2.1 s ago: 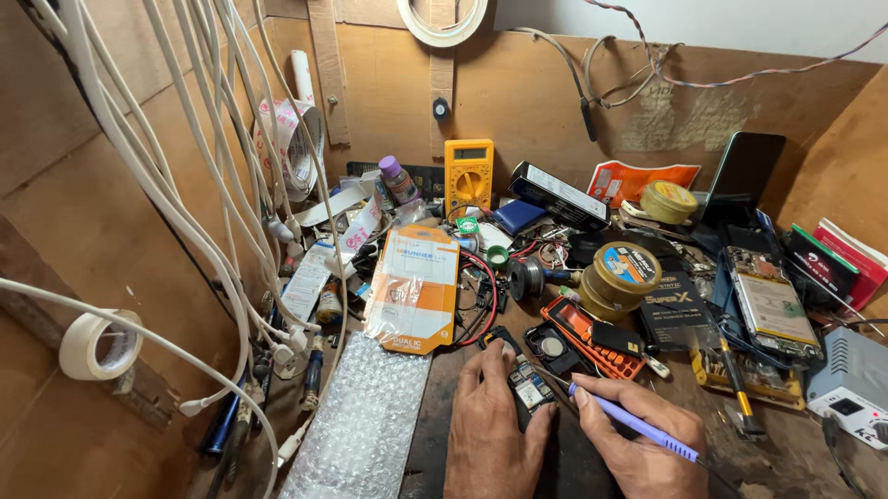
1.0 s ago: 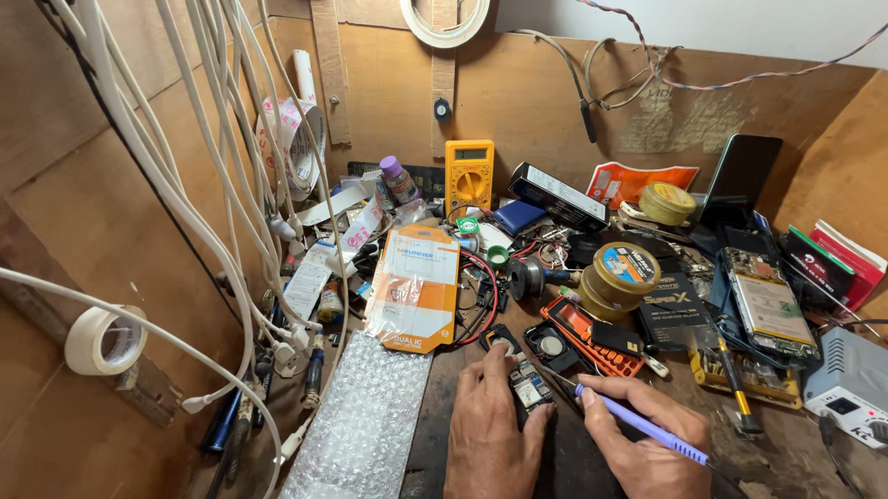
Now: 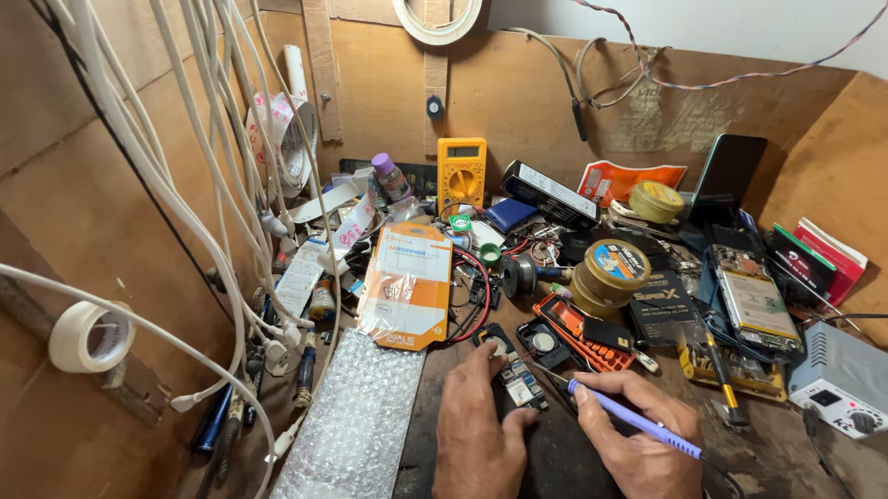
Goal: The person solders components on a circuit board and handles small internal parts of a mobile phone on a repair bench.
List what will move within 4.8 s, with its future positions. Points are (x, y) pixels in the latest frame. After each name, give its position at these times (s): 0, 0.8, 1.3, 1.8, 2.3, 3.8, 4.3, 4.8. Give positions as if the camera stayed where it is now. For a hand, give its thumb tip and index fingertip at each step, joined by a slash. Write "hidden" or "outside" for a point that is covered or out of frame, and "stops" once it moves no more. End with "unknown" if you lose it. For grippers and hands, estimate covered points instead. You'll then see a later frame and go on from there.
purple soldering iron: (617, 409) (620, 409) (619, 408) (613, 410) (614, 410) (523, 414) (505, 399) (510, 410)
metal tweezers: hidden hidden hidden hidden hidden (641, 416) (629, 406) (662, 377)
left hand: (526, 417)/(491, 336) (516, 415)/(492, 337) (516, 413)/(492, 337) (514, 411)/(491, 342) (514, 410)/(493, 345) (503, 374)/(524, 377) (501, 374)/(530, 376) (518, 382)/(543, 387)
right hand: (582, 394)/(584, 378) (583, 393)/(583, 378) (584, 392)/(584, 376) (576, 396)/(577, 377) (579, 394)/(579, 378) outside/(577, 469) (646, 405)/(657, 398) (673, 400)/(680, 397)

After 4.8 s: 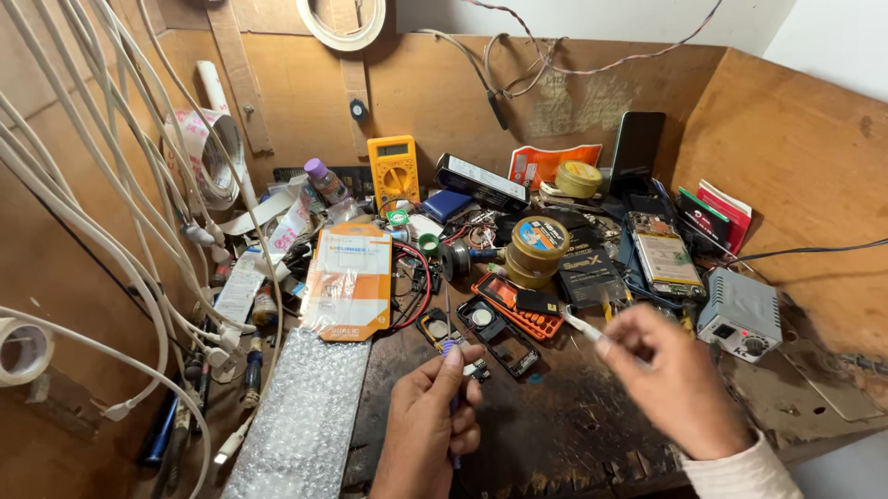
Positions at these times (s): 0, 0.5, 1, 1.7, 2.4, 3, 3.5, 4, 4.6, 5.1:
purple soldering iron: (452, 377) (459, 376) (447, 399) (453, 400) (455, 402) (447, 403) (449, 402) (443, 412) (518, 396) (616, 404)
metal tweezers: (588, 330) (567, 289) (477, 343) (492, 329) (489, 338) (483, 348) (482, 354) (592, 312) (625, 338) (625, 338)
left hand: (455, 350)/(482, 353) (468, 363)/(480, 379) (441, 388)/(465, 409) (447, 387)/(475, 409) (448, 388)/(476, 409) (455, 390)/(455, 407) (447, 383)/(470, 411) (450, 380)/(470, 396) (525, 355)/(525, 373) (644, 370)/(626, 383)
right hand: (598, 348)/(605, 345) (574, 287)/(558, 282) (497, 349)/(488, 326) (506, 346)/(501, 323) (512, 348)/(498, 325) (502, 354)/(498, 332) (508, 356)/(505, 335) (601, 320)/(608, 315) (657, 315)/(663, 313) (705, 370)/(679, 284)

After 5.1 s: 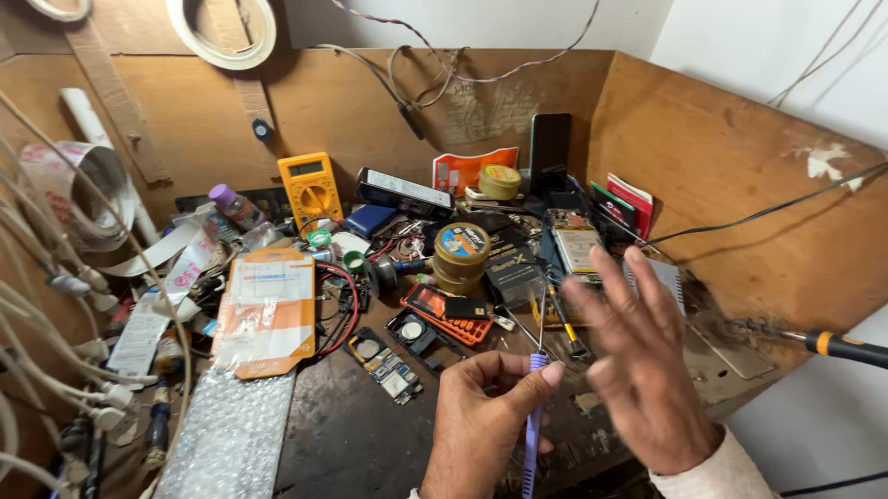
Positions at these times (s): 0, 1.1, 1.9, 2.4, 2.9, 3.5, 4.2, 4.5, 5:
purple soldering iron: (534, 402) (500, 401) (427, 346) (441, 365) (448, 372) (450, 376) (457, 353) (498, 325) (654, 320)
left hand: (555, 366)/(544, 380) (510, 364)/(509, 381) (398, 331)/(412, 339) (414, 347)/(418, 359) (426, 351)/(427, 364) (430, 352)/(431, 364) (436, 328)/(440, 340) (489, 298)/(488, 311) (668, 293)/(654, 300)
right hand: (595, 361)/(573, 281) (622, 406)/(678, 320) (519, 421)/(510, 417) (668, 320)/(672, 339) (662, 323)/(679, 329) (657, 334)/(682, 332) (659, 327)/(677, 330) (660, 322)/(675, 330) (658, 328)/(674, 339)

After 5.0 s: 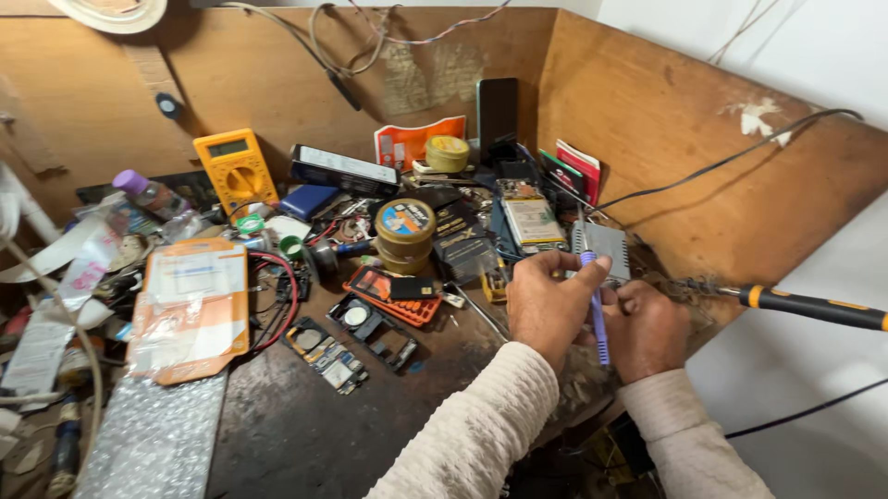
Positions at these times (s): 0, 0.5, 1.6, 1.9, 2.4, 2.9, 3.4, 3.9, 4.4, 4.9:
purple soldering iron: (592, 288) (588, 296) (566, 318) (532, 303) (389, 301) (376, 330) (545, 278) (716, 310) (674, 292) (637, 296)
left hand: (604, 260)/(592, 268) (600, 281)/(599, 282) (577, 303)/(577, 299) (534, 287)/(536, 289) (384, 278)/(404, 286) (355, 331)/(375, 322) (398, 326)/(415, 311) (581, 247)/(604, 254) (573, 291)/(602, 311) (382, 254)/(393, 239)
right hand: (600, 295)/(615, 304) (603, 294)/(620, 293) (606, 296)/(622, 298) (643, 301)/(644, 303) (450, 361)/(459, 302) (416, 324)/(397, 307) (562, 282)/(554, 270) (714, 299)/(712, 298) (661, 295)/(650, 317) (468, 250)/(475, 253)

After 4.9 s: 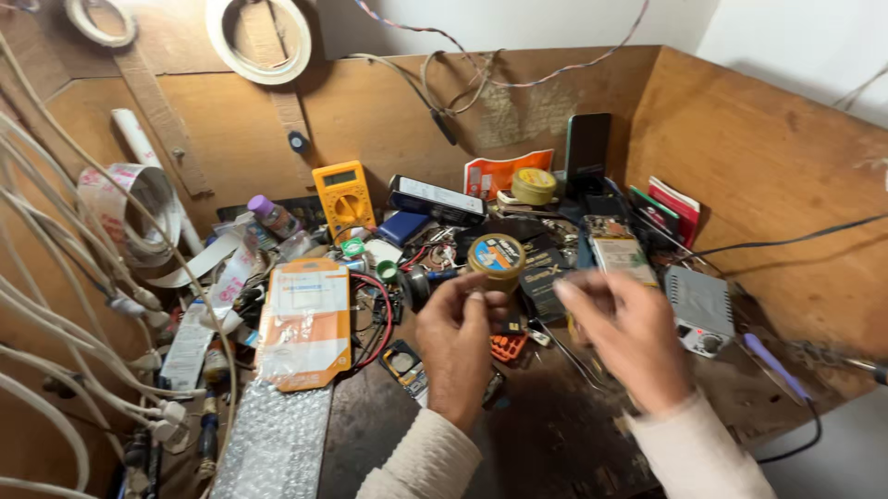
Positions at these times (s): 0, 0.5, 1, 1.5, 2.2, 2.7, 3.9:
amber flux jar: (497, 269) (486, 248) (451, 342) (448, 360) (447, 351) (436, 353) (467, 371)
jar lid with blue and orange label: (495, 254) (499, 240) (466, 337) (460, 352) (463, 345) (505, 275) (482, 278)
left hand: (478, 290)/(487, 275) (410, 297)/(438, 293) (425, 321)/(454, 307) (424, 335)/(458, 331) (440, 341)/(453, 314) (385, 342)/(427, 305) (419, 355)/(465, 341)
right hand: (565, 292)/(570, 294) (482, 266)/(492, 220) (451, 368)/(456, 308) (461, 376)/(454, 324) (466, 370)/(453, 312) (494, 296)/(504, 247) (584, 332)/(607, 331)

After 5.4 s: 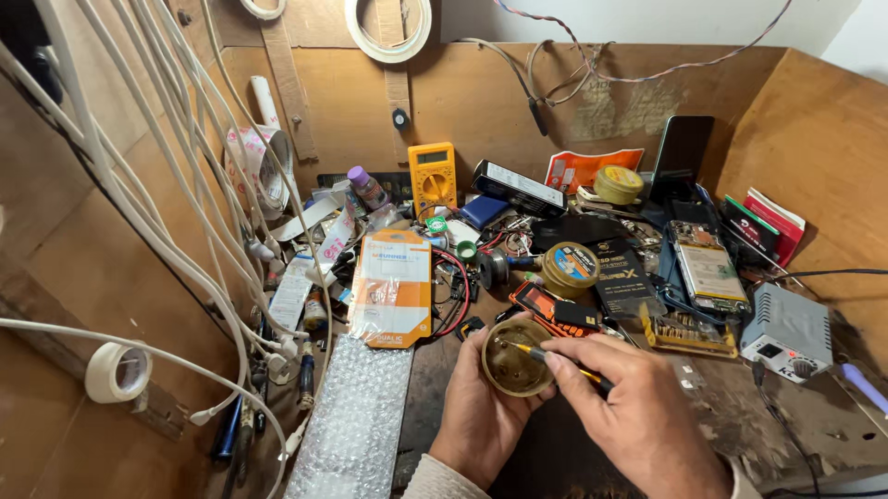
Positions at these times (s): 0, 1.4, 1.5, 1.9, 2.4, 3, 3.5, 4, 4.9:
amber flux jar: (519, 358) (525, 385) (526, 388) (524, 383) (519, 376) (515, 370) (508, 357) (527, 287) (600, 254)
yellow and black screwdriver: (566, 366) (558, 398) (564, 404) (561, 388) (567, 382) (547, 371) (560, 367) (641, 318) (634, 381)
left hand: (479, 333)/(526, 319) (494, 346)/(544, 353) (494, 347)/(547, 360) (493, 344)/(547, 357) (487, 334)/(540, 346) (491, 330)/(534, 345) (481, 316)/(525, 330) (543, 292)/(528, 260) (619, 283)/(587, 211)
right hand: (553, 363)/(550, 347) (546, 396)/(537, 385) (546, 402)/(537, 391) (576, 386)/(554, 384) (567, 379)/(555, 368) (539, 370)/(530, 362) (579, 361)/(556, 363) (665, 317)/(644, 324) (660, 388)/(640, 378)

